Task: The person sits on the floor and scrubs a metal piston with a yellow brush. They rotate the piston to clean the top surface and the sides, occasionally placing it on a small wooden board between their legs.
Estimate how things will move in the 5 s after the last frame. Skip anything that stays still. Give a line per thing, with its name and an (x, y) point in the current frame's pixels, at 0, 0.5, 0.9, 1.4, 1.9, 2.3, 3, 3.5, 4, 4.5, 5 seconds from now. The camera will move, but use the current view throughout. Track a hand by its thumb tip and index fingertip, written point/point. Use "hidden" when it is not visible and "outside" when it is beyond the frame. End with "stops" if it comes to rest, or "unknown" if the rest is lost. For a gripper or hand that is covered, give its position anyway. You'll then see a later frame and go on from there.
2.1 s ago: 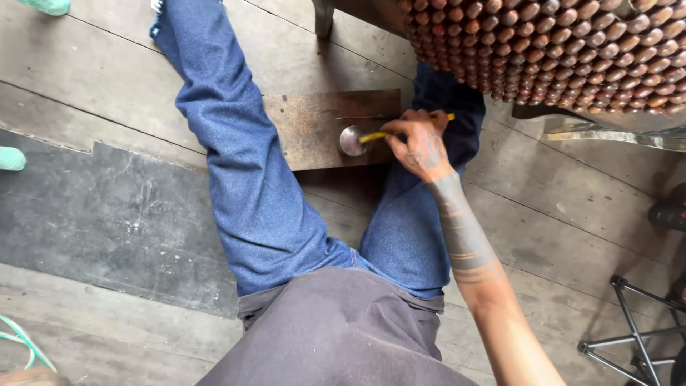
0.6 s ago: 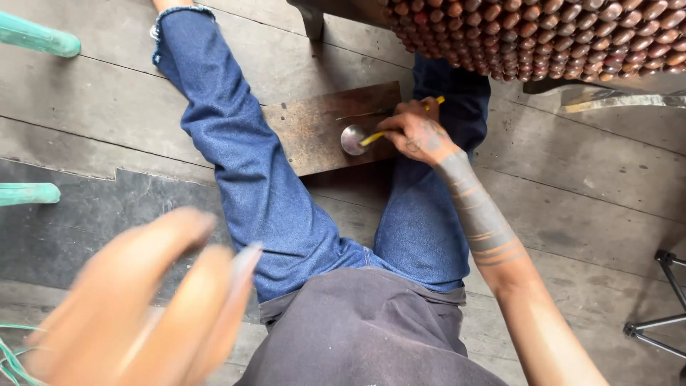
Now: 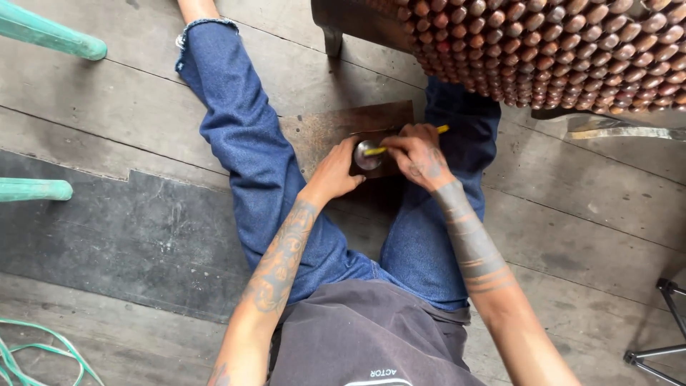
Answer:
metal piston: (367, 155) (368, 158) (363, 145) (362, 143) (361, 141) (355, 150) (344, 125) (342, 177) (352, 144) (392, 123) (398, 100)
yellow brush: (404, 142) (405, 136) (399, 150) (414, 149) (404, 149) (403, 127) (429, 111) (481, 140) (424, 84) (433, 71) (439, 61)
left hand: (359, 180)/(355, 137) (364, 176)/(364, 140) (357, 168)/(357, 135) (368, 170)/(359, 133) (367, 166)/(357, 130) (362, 173)/(355, 135) (373, 173)/(349, 108) (364, 238)/(342, 157) (360, 187)/(341, 129) (389, 159)/(381, 101) (394, 139)/(381, 81)
right hand: (393, 150)/(389, 142) (387, 148)/(383, 144) (386, 159)/(380, 152) (397, 154)/(393, 146) (397, 151)/(392, 142) (393, 135)/(384, 130) (414, 123)/(397, 117) (449, 165)/(405, 152) (431, 91)/(401, 87) unknown

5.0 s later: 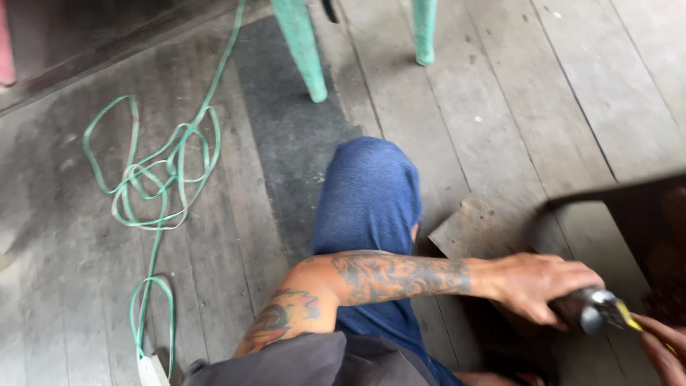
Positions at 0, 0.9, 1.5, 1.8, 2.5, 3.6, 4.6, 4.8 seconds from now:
metal piston: (586, 310) (550, 301) (543, 308) (551, 303) (551, 307) (549, 315) stops
yellow brush: (639, 327) (647, 343) (645, 340) (639, 342) (651, 338) (652, 345) (667, 353) (635, 347)
left hand: (552, 324)/(595, 288) (531, 315)/(570, 286) (524, 322)/(570, 297) (538, 331)/(569, 294) (541, 336)/(567, 298) (533, 341)/(570, 307) (530, 332)/(567, 304) (529, 332)/(567, 303)
right hand: (649, 337)/(638, 318) (614, 335)/(610, 316) (611, 328)/(607, 317) (611, 336)/(602, 324) (617, 330)/(610, 316) (614, 336)/(606, 325) (609, 345)/(603, 326) (596, 348)/(583, 326)

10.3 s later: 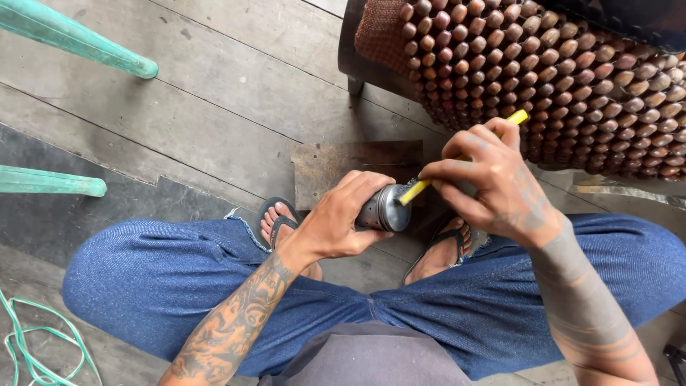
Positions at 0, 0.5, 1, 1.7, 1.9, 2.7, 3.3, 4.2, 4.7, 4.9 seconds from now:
metal piston: (385, 208) (381, 203) (375, 195) (370, 190) (368, 187) (370, 191) (370, 194) (375, 205) (381, 211) (381, 213)
yellow brush: (460, 159) (462, 156) (459, 162) (448, 176) (453, 172) (451, 168) (442, 168) (452, 160) (451, 160) (445, 168)
left hand: (385, 236)/(393, 182) (384, 228)/(386, 174) (381, 225)/(377, 167) (379, 223)/(371, 162) (384, 219)/(369, 161) (383, 228)/(374, 168) (376, 228)/(380, 177) (375, 239)/(387, 195) (379, 245)/(391, 200) (380, 245)/(390, 203)
right hand: (438, 187)/(424, 176) (438, 183)/(425, 171) (438, 192)/(419, 180) (428, 206)/(409, 195) (431, 202)/(412, 191) (432, 198)/(415, 189) (431, 199)/(411, 191) (436, 191)/(417, 182) (432, 190)/(415, 182) (429, 202)/(409, 192)

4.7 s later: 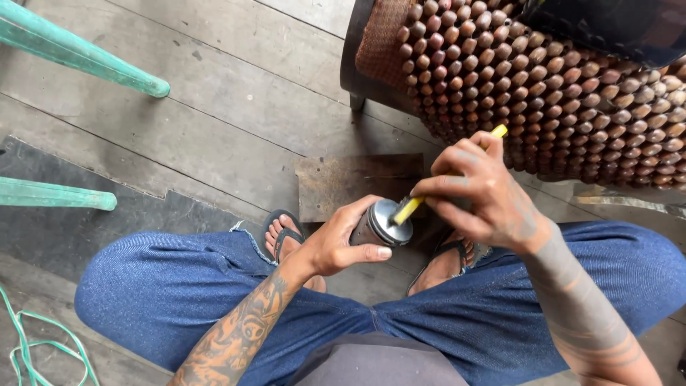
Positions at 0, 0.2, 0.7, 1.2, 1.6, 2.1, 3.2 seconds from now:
yellow brush: (448, 176) (443, 183) (438, 190) (434, 194) (445, 187) stops
right hand: (431, 204)/(415, 196) (428, 215)/(409, 206) (424, 220)/(405, 213) (424, 226)/(404, 218) (432, 220)/(412, 209) (432, 208)/(415, 202) (436, 221)/(415, 208)

